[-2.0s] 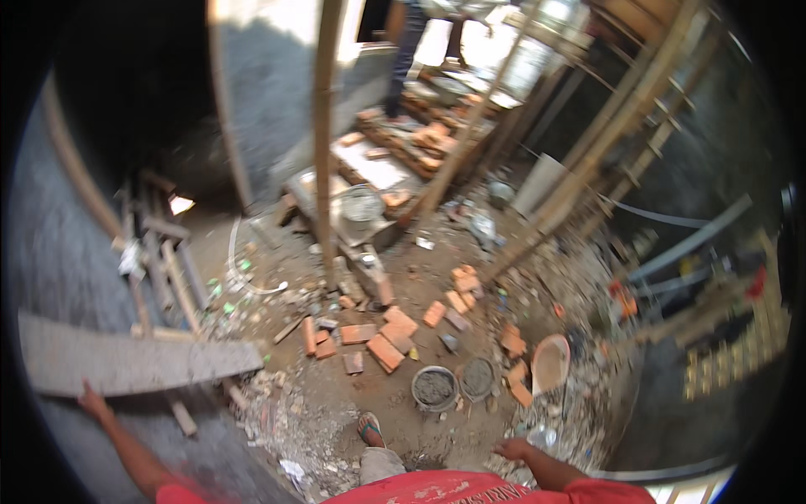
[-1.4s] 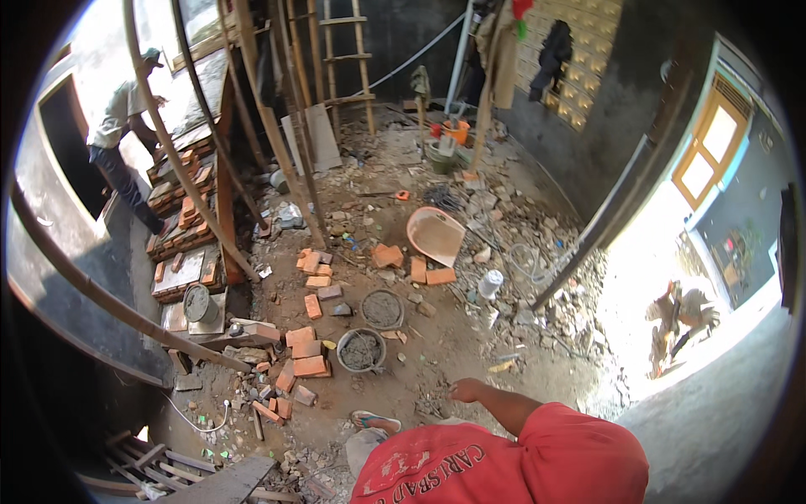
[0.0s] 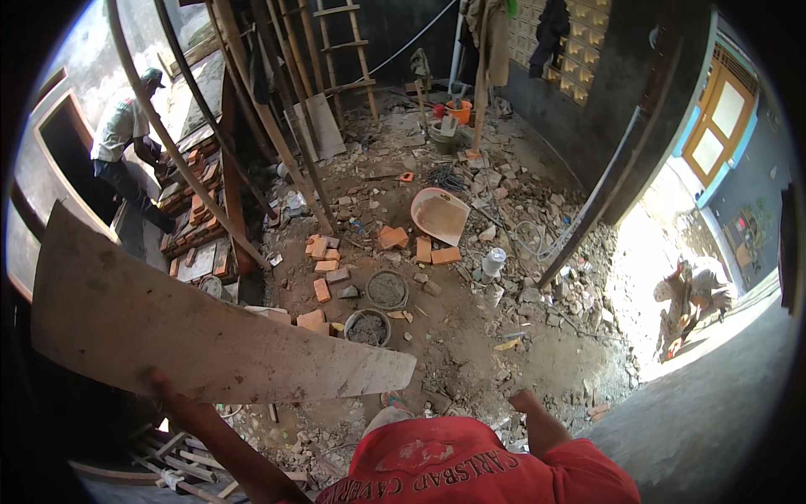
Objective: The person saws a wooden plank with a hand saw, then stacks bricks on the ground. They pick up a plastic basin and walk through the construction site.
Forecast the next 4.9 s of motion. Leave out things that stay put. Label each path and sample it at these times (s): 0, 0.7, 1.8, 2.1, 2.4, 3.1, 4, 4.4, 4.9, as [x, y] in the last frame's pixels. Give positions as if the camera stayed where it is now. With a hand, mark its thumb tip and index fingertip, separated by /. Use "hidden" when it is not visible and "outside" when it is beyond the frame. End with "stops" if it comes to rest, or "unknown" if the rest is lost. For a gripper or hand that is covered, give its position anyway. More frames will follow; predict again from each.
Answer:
long wooden plank: [201, 340] [162, 267] [335, 37] [364, 23] [377, 18] [386, 131] [383, 140] [385, 141] [376, 137]
hand saw with orange handle: [393, 178] [393, 178] [393, 178] [393, 178] [393, 178] [393, 178] [408, 167] [418, 129] [414, 108]
left hand: [155, 370]/[149, 368] [146, 311]/[135, 313] [317, 10]/[303, 12] [359, 21]/[352, 21] [372, 10]/[367, 11] [354, 136]/[355, 141] [382, 152]/[376, 144] [377, 139]/[369, 142] [378, 123]/[374, 132]
right hand: [508, 400]/[512, 400] [484, 338]/[487, 337] [484, 188]/[484, 190] [477, 214]/[479, 214] [459, 142]/[460, 148] [436, 139]/[438, 141] [430, 157]/[427, 159] [426, 127]/[428, 127] [423, 113]/[427, 113]

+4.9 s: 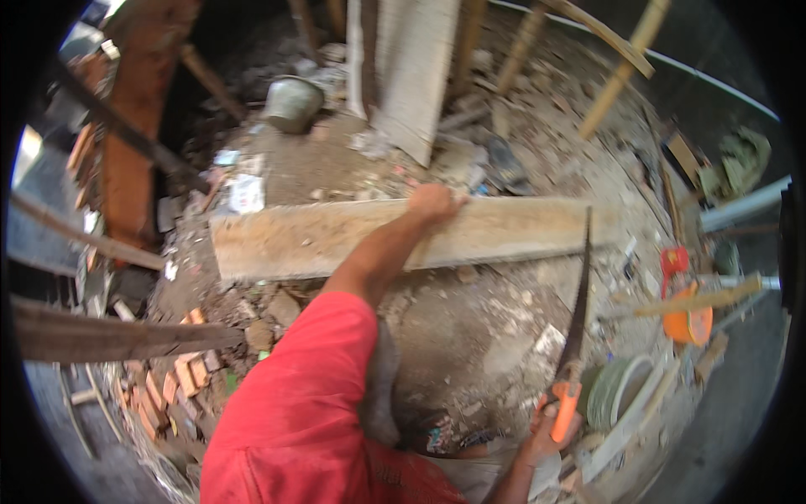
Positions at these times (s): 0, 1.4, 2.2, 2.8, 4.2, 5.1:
long wooden plank: [422, 234] [392, 266] [371, 266] [422, 278] [403, 275] [407, 273]
hand saw with orange handle: [576, 334] [450, 332] [460, 359] [465, 307] [459, 290] [462, 284]
left hand: [470, 201]/[442, 206] [441, 245]/[393, 232] [439, 235]/[409, 239] [434, 237]/[403, 237] [438, 235]/[414, 237] [437, 235]/[417, 237]
right hand: [554, 407]/[566, 399] [460, 403]/[467, 378] [459, 422]/[461, 405] [483, 358]/[484, 338] [463, 350]/[471, 333] [464, 344]/[475, 328]

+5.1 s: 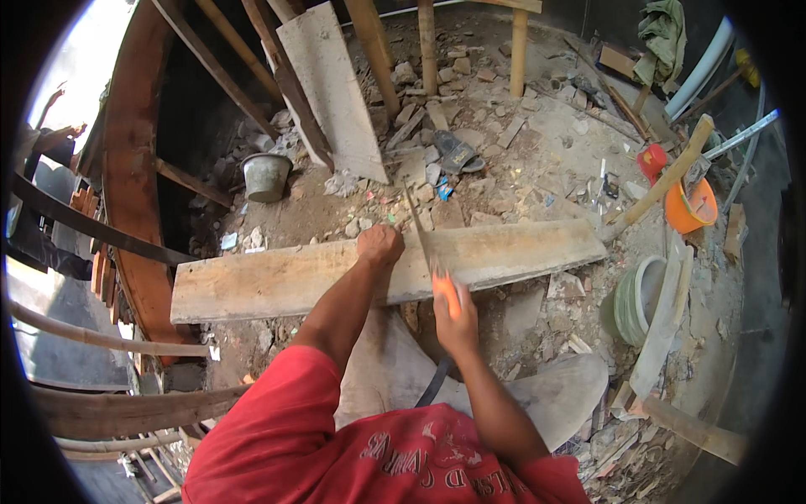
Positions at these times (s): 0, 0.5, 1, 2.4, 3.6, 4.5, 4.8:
hand saw with orange handle: [428, 255] [440, 298] [444, 310] [442, 266] [433, 254] [441, 274] [429, 241]
right hand: [443, 298]/[450, 283] [461, 349]/[461, 334] [457, 351]/[462, 331] [452, 313]/[460, 297] [452, 300]/[453, 287] [456, 327]/[461, 309] [443, 271]/[445, 263]

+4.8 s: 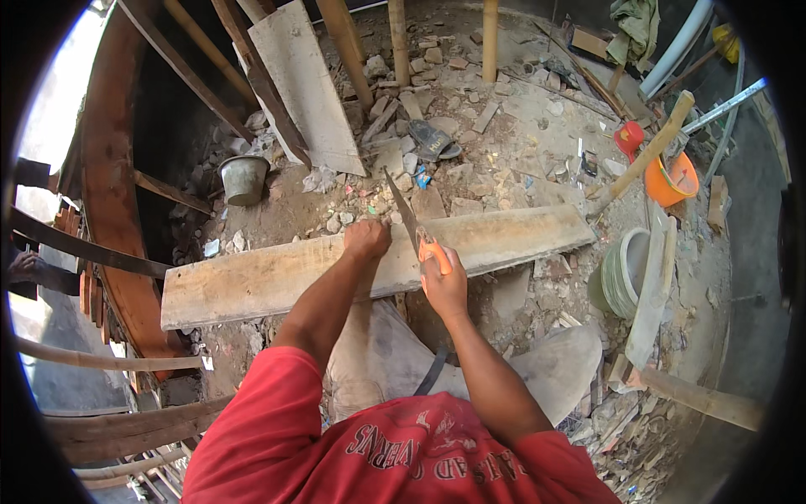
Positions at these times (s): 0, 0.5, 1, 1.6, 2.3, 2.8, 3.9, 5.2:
long wooden plank: [380, 261] [380, 253] [390, 233] [398, 245] [401, 239] [400, 228] [371, 231] [391, 274]
hand saw with orange handle: [411, 224] [409, 230] [456, 230] [454, 259] [451, 229] [453, 211] [481, 236] [470, 297]
left hand: [387, 218]/[376, 224] [383, 232]/[357, 222] [403, 234]/[381, 205] [409, 252]/[429, 236] [412, 244]/[429, 228] [408, 211]/[402, 198] [369, 214]/[364, 195] [424, 267]/[401, 254]
right hand: [427, 254]/[429, 246] [427, 253]/[428, 247] [479, 298]/[482, 276] [468, 327]/[478, 300] [463, 285]/[477, 260] [475, 264]/[487, 242] [495, 324]/[506, 296] [491, 366]/[499, 338]

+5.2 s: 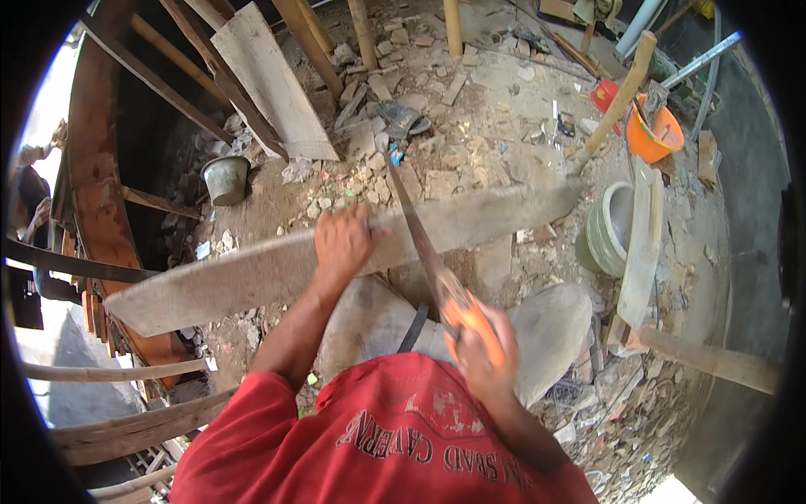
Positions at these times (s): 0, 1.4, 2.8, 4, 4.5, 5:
hand saw with orange handle: [431, 262] [409, 268] [397, 231] [402, 253] [405, 258] [392, 232]
left hand: [391, 240]/[367, 229] [390, 226]/[351, 214] [360, 201]/[348, 211] [357, 197]/[346, 206] [376, 203]/[350, 208] [385, 213]/[351, 209]
right hand: [459, 331]/[467, 303] [433, 316]/[436, 299] [414, 277]/[424, 264] [424, 312]/[432, 295] [431, 318]/[439, 301] [412, 276]/[423, 261]

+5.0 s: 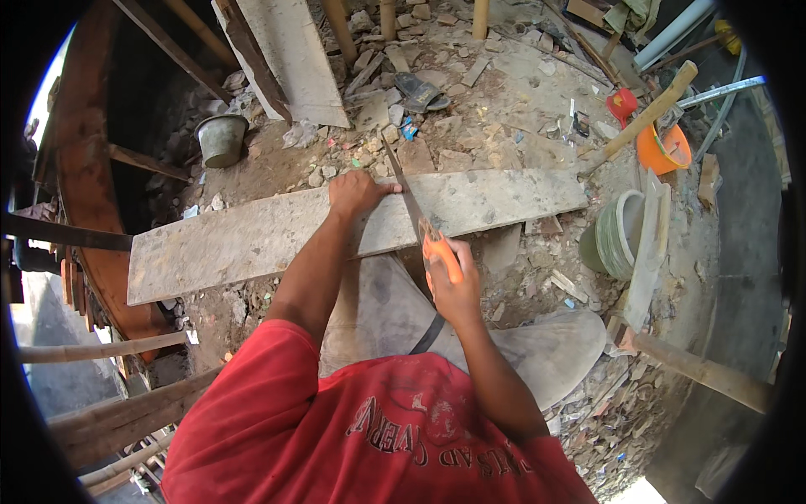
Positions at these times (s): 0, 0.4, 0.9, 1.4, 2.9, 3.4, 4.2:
hand saw with orange handle: [416, 212] [414, 213] [416, 227] [434, 273] [418, 200] [426, 227] [433, 233]
left hand: [402, 190]/[362, 182] [399, 187]/[360, 182] [372, 173]/[357, 182] [376, 170]/[362, 181] [368, 163]/[354, 175] [366, 169]/[354, 179] [387, 176]/[353, 189]
right hand: [435, 261]/[445, 246] [436, 265]/[444, 250] [437, 282]/[444, 269] [456, 330]/[461, 315] [446, 240]/[445, 233] [464, 277]/[464, 264] [466, 274]/[467, 257]

